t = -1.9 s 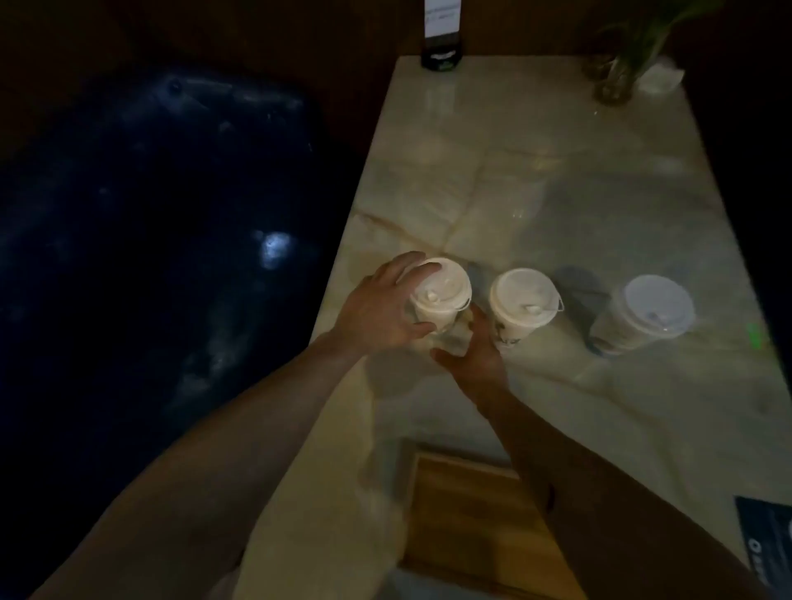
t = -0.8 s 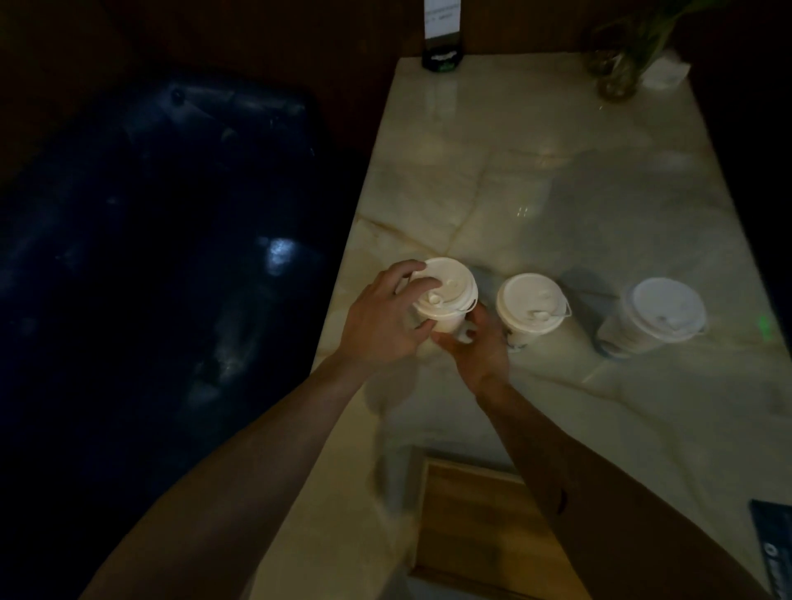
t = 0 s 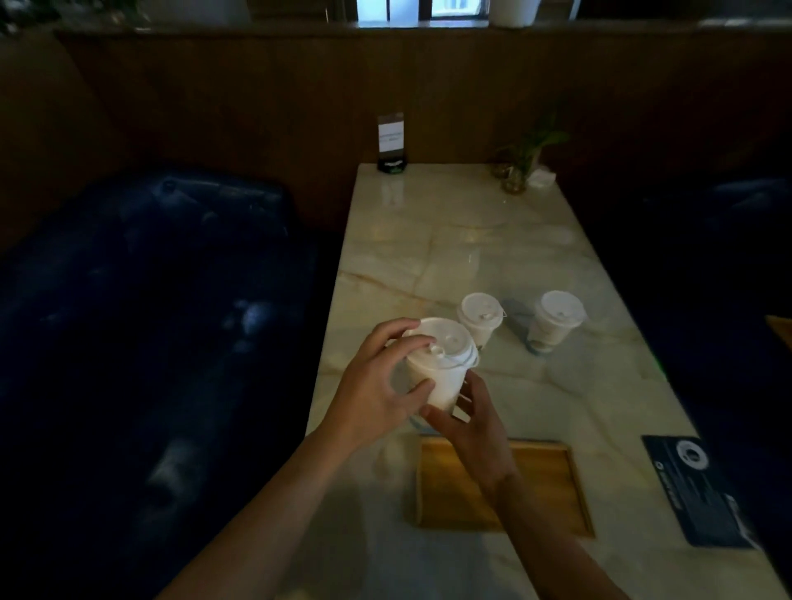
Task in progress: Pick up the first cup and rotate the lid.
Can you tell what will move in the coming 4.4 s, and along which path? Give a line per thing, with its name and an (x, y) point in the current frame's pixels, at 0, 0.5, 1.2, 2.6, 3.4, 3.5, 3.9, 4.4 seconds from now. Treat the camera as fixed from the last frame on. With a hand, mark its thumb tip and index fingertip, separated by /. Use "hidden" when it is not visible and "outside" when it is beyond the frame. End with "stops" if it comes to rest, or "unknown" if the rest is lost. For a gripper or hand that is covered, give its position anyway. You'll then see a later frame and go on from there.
white lidded paper cup: (441, 371) (467, 463) (552, 501) (598, 471) (587, 424) (596, 429) (601, 451) (610, 462)
left hand: (430, 387)/(431, 345) (461, 478)/(458, 420) (535, 483)/(534, 454) (564, 430)/(556, 412) (583, 399)/(572, 386) (588, 403)/(577, 388) (599, 417)/(583, 401) (608, 426)/(596, 410)
right hand: (421, 410)/(447, 370) (455, 490)/(482, 428) (544, 527)/(553, 435) (562, 475)/(570, 394) (524, 428)/(588, 372) (532, 426)/(597, 378) (560, 450)/(577, 395) (563, 464)/(569, 402)

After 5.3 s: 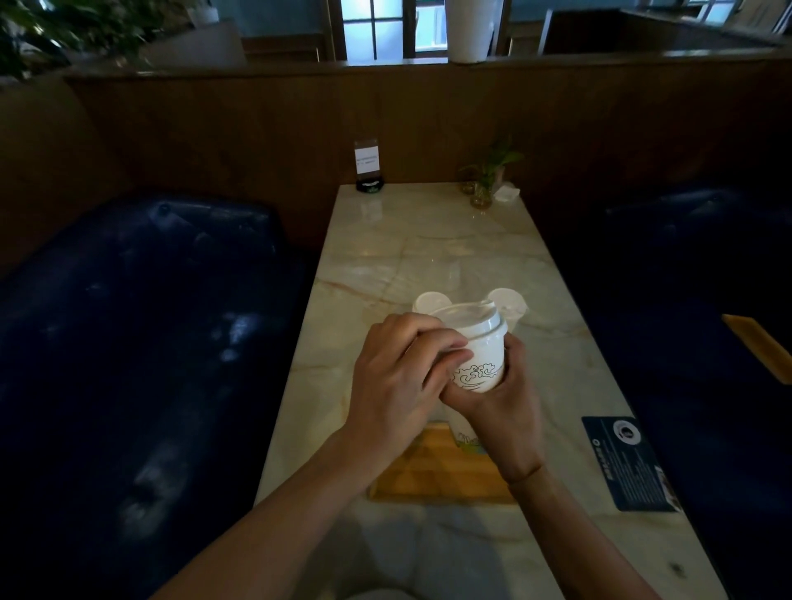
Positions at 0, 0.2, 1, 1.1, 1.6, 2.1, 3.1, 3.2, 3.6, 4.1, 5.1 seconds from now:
white lidded paper cup: (473, 374) (472, 390) (471, 386) (468, 382) (475, 382) (478, 378) (482, 368) (483, 370) (482, 372) (479, 349) (481, 374)
left hand: (465, 344)/(456, 336) (461, 354)/(450, 346) (461, 353)/(457, 344) (465, 356)/(460, 349) (467, 352)/(459, 340) (458, 345)/(451, 332) (473, 341)/(466, 328) (471, 343)/(464, 328) (454, 344)/(449, 329) (465, 330)/(460, 316) (460, 336)/(451, 321)
right hand: (431, 379)/(476, 337) (432, 398)/(467, 353) (443, 402)/(472, 344) (438, 395)/(467, 341) (441, 384)/(471, 343) (456, 382)/(464, 336) (439, 368)/(474, 321) (444, 369)/(472, 323) (448, 380)/(473, 324) (430, 364)/(487, 303) (455, 388)/(475, 326)

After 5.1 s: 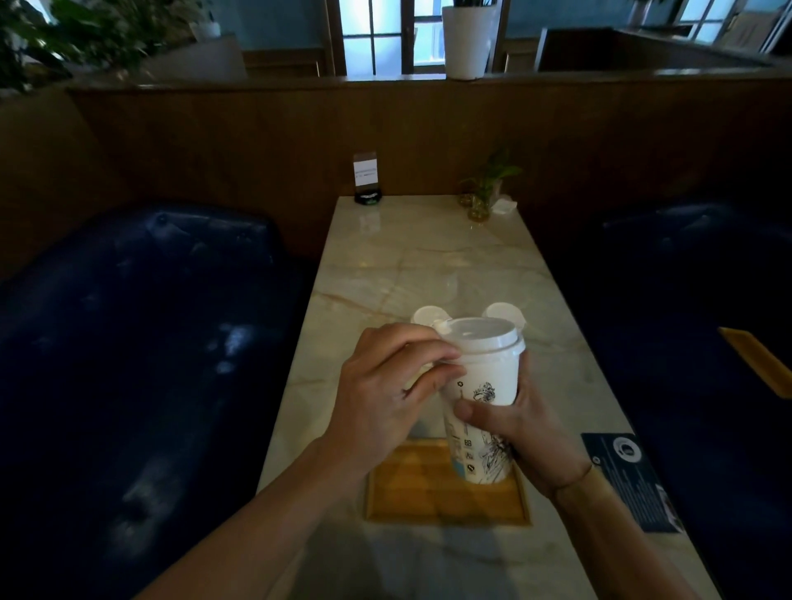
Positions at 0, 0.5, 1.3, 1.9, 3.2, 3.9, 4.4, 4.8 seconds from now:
white lidded paper cup: (481, 397) (480, 389) (476, 406) (471, 408) (476, 391) (485, 417) (483, 416) (490, 412)
left hand: (461, 360)/(451, 344) (469, 361)/(465, 348) (455, 372)/(456, 355) (452, 368)/(444, 360) (469, 369)/(463, 362) (465, 387)/(453, 374) (469, 366)/(474, 346) (472, 361)/(480, 353)
right hand: (455, 412)/(475, 346) (439, 391)/(483, 342) (444, 413)/(457, 363) (435, 409)/(480, 358) (431, 403)/(465, 349) (457, 430)/(461, 376) (442, 421)/(476, 361) (449, 422)/(493, 364)

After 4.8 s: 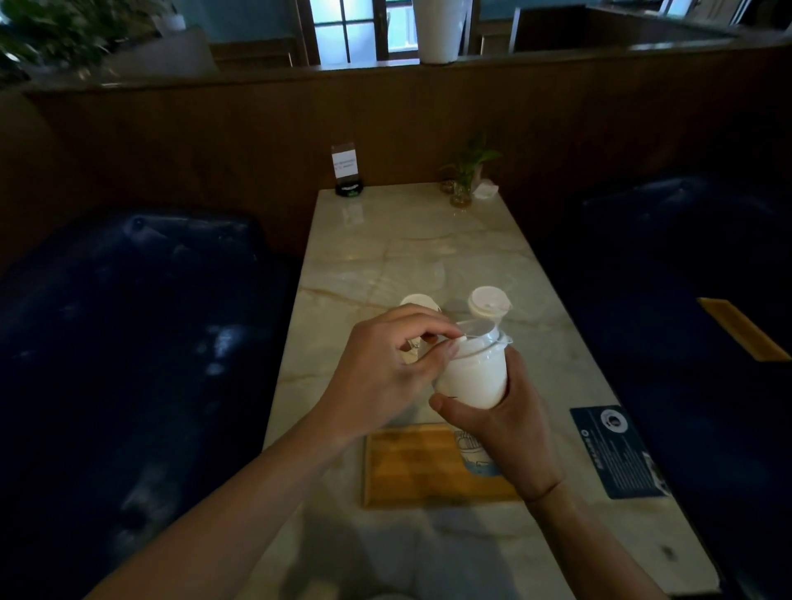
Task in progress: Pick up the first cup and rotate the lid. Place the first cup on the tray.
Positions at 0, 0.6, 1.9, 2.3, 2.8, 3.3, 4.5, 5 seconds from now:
white lidded paper cup: (473, 392) (468, 401) (436, 412) (412, 431) (387, 443) stops
left hand: (453, 343)/(460, 335) (446, 354)/(451, 349) (424, 422)/(403, 365) (401, 460)/(384, 403) (381, 474)/(364, 422) (379, 468)/(363, 421) (365, 480)/(353, 421) (338, 489)/(342, 453)
right hand: (434, 405)/(475, 345) (427, 412)/(465, 355) (408, 438)/(439, 373) (413, 472)/(422, 407) (394, 482)/(401, 420) (386, 477)/(401, 422) (403, 490)/(410, 427) (432, 474)/(437, 446)

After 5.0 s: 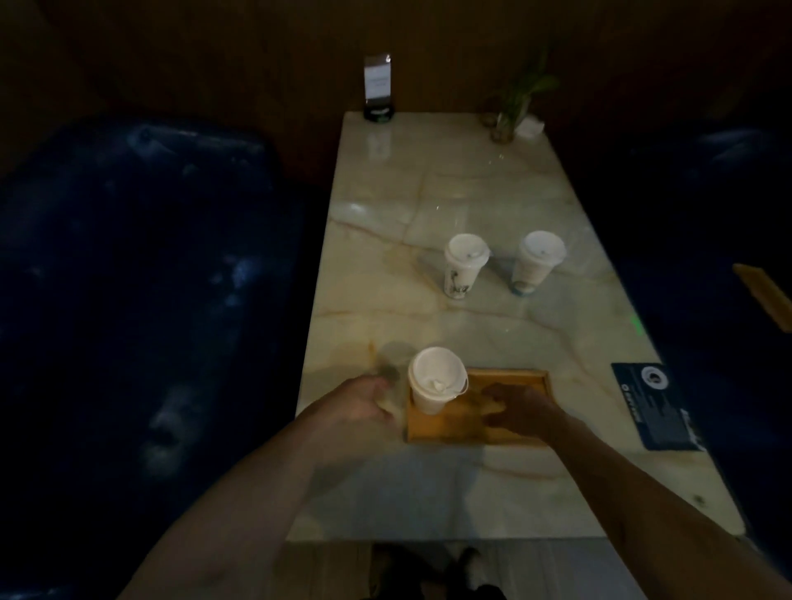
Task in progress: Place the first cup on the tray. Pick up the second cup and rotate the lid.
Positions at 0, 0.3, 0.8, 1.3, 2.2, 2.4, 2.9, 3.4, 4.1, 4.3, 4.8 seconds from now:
white lidded paper cup: (464, 265) (464, 265) (464, 265) (464, 265) (464, 263) (464, 260) (470, 245) (475, 268) (439, 335) (435, 339) (432, 344)
left hand: (387, 424)/(388, 390) (388, 373)/(388, 356) (434, 296)/(431, 271) (464, 278)/(459, 244) (463, 270)/(459, 248) (463, 268)/(459, 243) (466, 244)/(465, 213) (462, 250)/(460, 216) (416, 296)/(415, 278) (411, 301)/(409, 287) (410, 302)/(407, 291)
right hand: (483, 416)/(484, 390) (509, 389)/(509, 365) (506, 328)/(511, 307) (474, 312)/(490, 280) (456, 285)/(466, 260) (459, 284)/(469, 256) (460, 270)/(476, 239) (459, 282)/(479, 245) (413, 343)/(446, 297) (400, 344)/(439, 299) (394, 340)/(430, 302)

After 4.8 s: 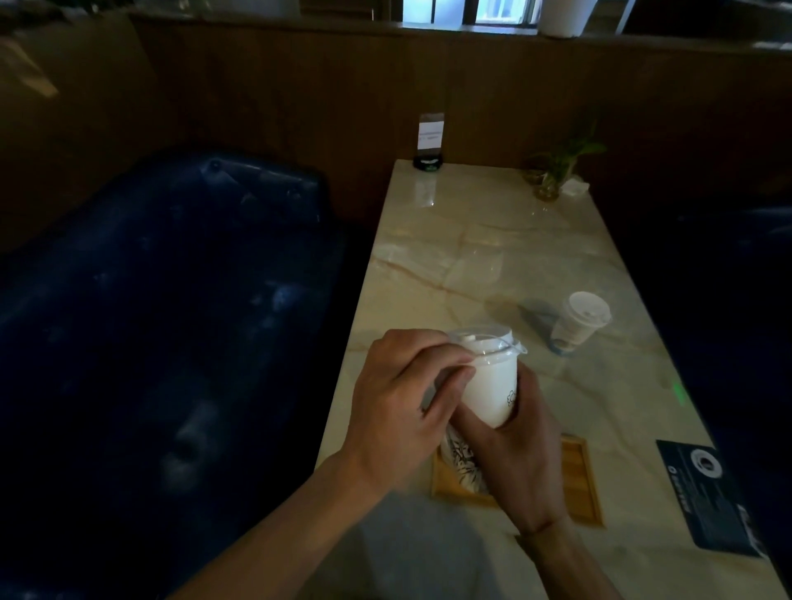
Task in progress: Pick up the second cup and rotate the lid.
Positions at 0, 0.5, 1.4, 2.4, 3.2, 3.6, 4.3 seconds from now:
white lidded paper cup: (481, 405) (492, 404) (513, 361) (516, 363) (512, 358) (510, 367) (499, 351)
left hand: (465, 360)/(462, 349) (473, 354)/(467, 343) (503, 324)/(497, 314) (493, 305)/(485, 298) (503, 310)/(494, 301) (488, 312)/(484, 304) (497, 313)/(491, 304)
right hand: (446, 398)/(483, 361) (466, 393)/(487, 364) (474, 360)/(527, 315) (484, 354)/(519, 317) (473, 351)/(509, 320) (486, 365)/(497, 327) (455, 352)/(504, 309)

